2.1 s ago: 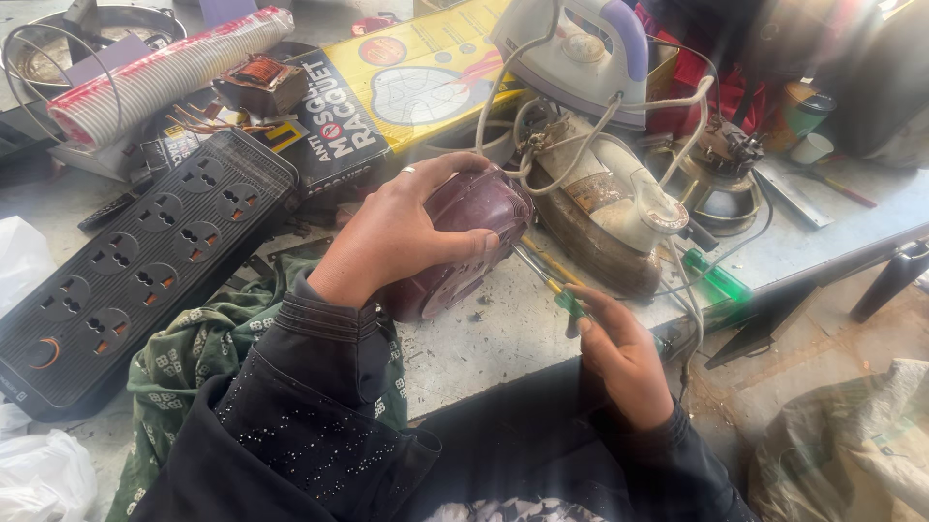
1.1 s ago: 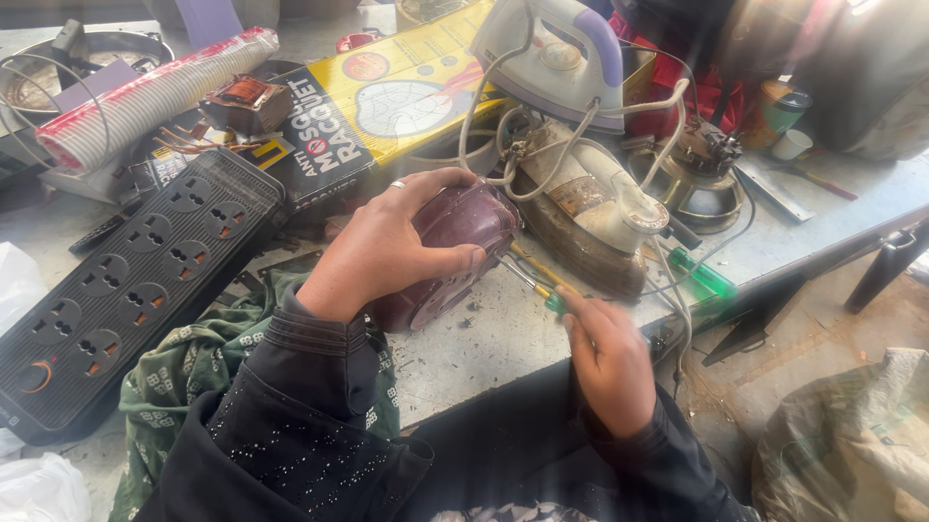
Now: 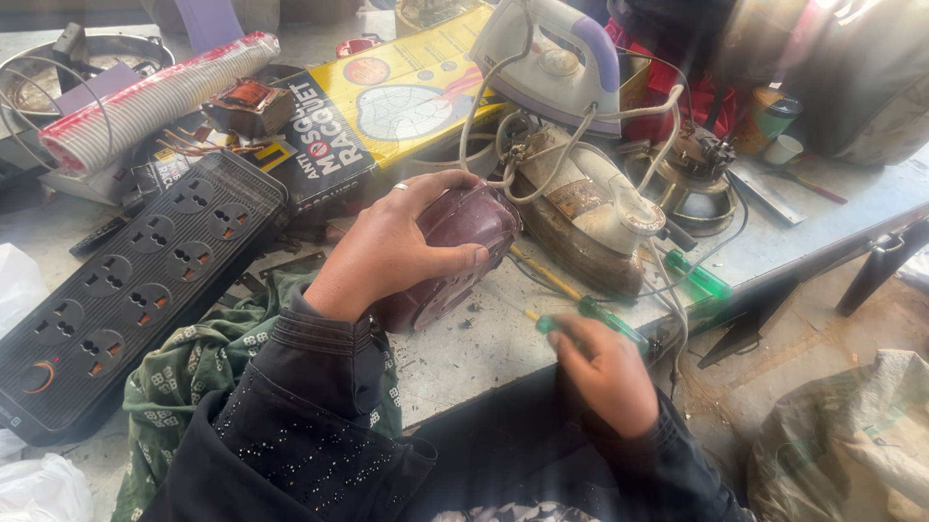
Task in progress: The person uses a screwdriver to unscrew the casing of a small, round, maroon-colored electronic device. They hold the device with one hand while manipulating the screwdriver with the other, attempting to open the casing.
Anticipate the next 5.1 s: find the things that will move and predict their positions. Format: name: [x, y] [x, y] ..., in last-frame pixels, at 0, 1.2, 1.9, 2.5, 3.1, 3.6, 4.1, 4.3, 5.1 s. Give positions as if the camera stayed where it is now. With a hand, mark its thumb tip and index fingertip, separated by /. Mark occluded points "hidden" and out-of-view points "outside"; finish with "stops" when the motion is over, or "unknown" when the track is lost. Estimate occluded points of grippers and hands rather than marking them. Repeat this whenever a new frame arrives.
left hand: [479, 259]/[472, 184] [474, 248]/[465, 170] [464, 239]/[447, 167] stops
right hand: [556, 337]/[554, 318] [542, 332]/[543, 321] [537, 327]/[539, 298] [545, 328]/[542, 302] [543, 333]/[540, 306] [544, 330]/[541, 310] [544, 327]/[542, 301] [537, 327]/[538, 302] [533, 324]/[539, 294]

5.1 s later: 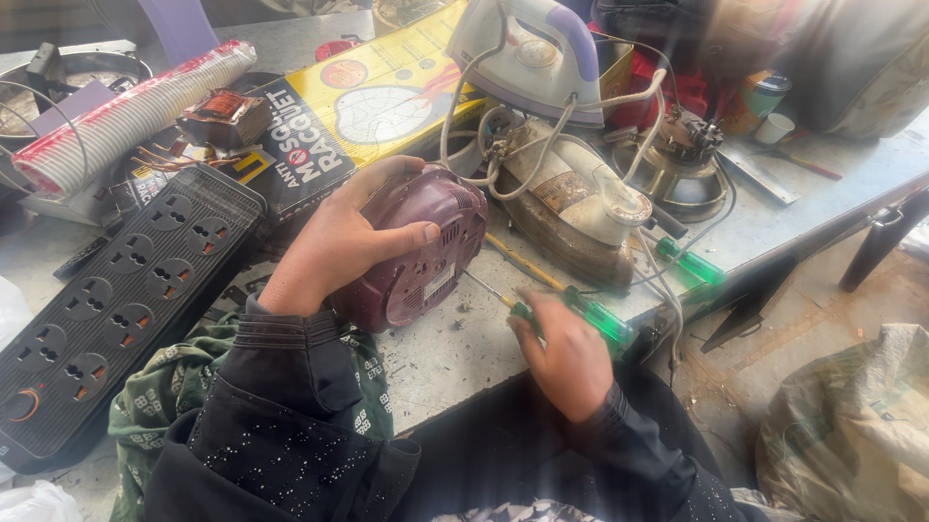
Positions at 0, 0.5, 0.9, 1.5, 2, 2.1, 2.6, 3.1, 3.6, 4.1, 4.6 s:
short green-handled screwdriver: [521, 310] [522, 310] [536, 295] [510, 299] [541, 296] [567, 299] [492, 283] [492, 283] [492, 283] [529, 301] [501, 299]
left hand: [437, 235]/[421, 165] [436, 238]/[420, 167] [437, 234]/[421, 163] [425, 233]/[411, 162] [440, 234]/[427, 163] [438, 235]/[424, 166] [431, 219]/[408, 157] [418, 214]/[398, 162] [427, 223]/[404, 159] [437, 239]/[409, 160] [433, 250]/[413, 165]
right hand: [515, 321]/[520, 291] [522, 319]/[518, 294] [535, 309]/[532, 280] [525, 292]/[504, 304] [524, 305]/[522, 281] [538, 298]/[538, 275] [482, 242]/[486, 229] [460, 241]/[461, 219] [478, 234]/[473, 218] [550, 312]/[555, 298] [545, 302]/[540, 288]

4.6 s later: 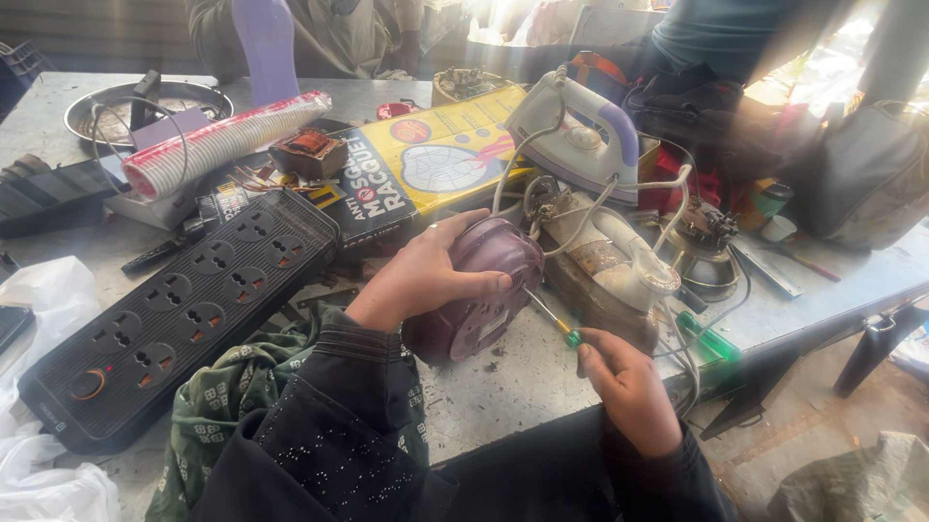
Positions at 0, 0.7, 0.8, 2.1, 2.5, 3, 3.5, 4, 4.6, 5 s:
short green-handled screwdriver: [575, 338] [574, 342] [575, 339] [584, 335] [576, 339] [578, 339] [572, 356] stops
right hand: [585, 350]/[577, 337] [590, 349]/[579, 339] [591, 345]/[585, 325] [589, 343]/[593, 321] [581, 348]/[586, 323] [585, 352]/[590, 334] [572, 369]/[576, 352] [568, 368]/[575, 343] stops

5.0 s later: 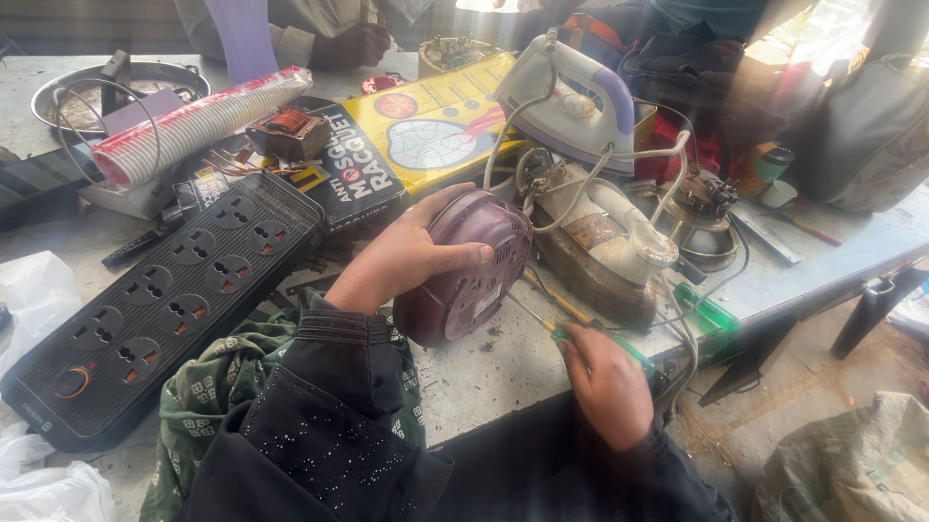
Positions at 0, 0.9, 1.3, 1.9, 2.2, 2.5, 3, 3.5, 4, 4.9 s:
right hand: [563, 346]/[564, 325] [566, 343]/[566, 316] [565, 347]/[566, 318] [557, 344]/[566, 328] [563, 345]/[569, 324] [562, 344]/[566, 323] [559, 346]/[557, 323] [560, 343]/[557, 322] [507, 288]/[511, 279] [506, 293]/[510, 284]

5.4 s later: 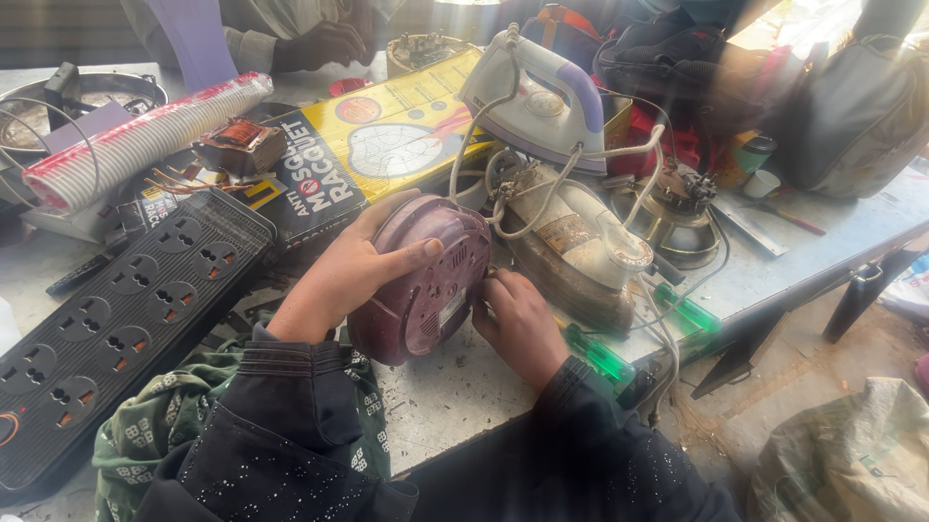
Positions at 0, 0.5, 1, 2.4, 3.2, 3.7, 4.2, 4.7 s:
short green-handled screwdriver: hidden hidden [524, 347] [510, 335] [533, 322] [532, 329] [540, 330] [543, 324]
left hand: [438, 248]/[415, 194] [435, 245]/[415, 195] [432, 246]/[412, 199] [432, 257]/[410, 193] [425, 265]/[420, 196] [432, 274]/[427, 198] [434, 274]/[429, 200] [440, 281]/[431, 199]
right hand: [477, 304]/[480, 291] [478, 280]/[479, 261] [474, 266]/[477, 256] [510, 366]/[513, 331] [547, 339]/[533, 312] [558, 335]/[530, 325] [566, 336]/[538, 323] [552, 334]/[545, 303]

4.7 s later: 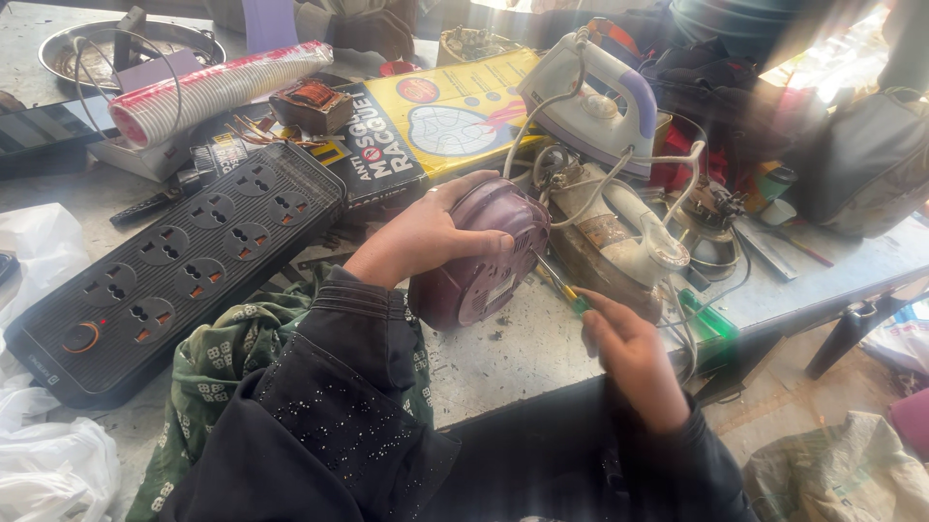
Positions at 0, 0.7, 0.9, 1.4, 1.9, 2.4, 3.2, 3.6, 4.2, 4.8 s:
short green-handled screwdriver: [581, 304] [588, 303] [584, 307] [565, 327] stops
long yellow-shafted screwdriver with green handle: [562, 283] [562, 283] [562, 283] [562, 283] [585, 300] [649, 327] [615, 372] [614, 324] [605, 378] [610, 376]
left hand: [507, 248]/[495, 176] [502, 256]/[495, 180] [500, 253]/[492, 180] [500, 232]/[484, 172] [499, 233]/[484, 172] [494, 233]/[485, 177] [505, 241]/[490, 177] [505, 244]/[490, 176] [500, 234]/[484, 174] [498, 236]/[483, 176]
right hand: [588, 315]/[580, 288] [587, 316]/[590, 284] [585, 320]/[587, 294] [562, 339]/[556, 317] [593, 327]/[603, 312] [693, 409]/[691, 366] [684, 460]/[662, 416] [652, 407]/[653, 368] [677, 468]/[660, 427] [687, 465]/[669, 424]

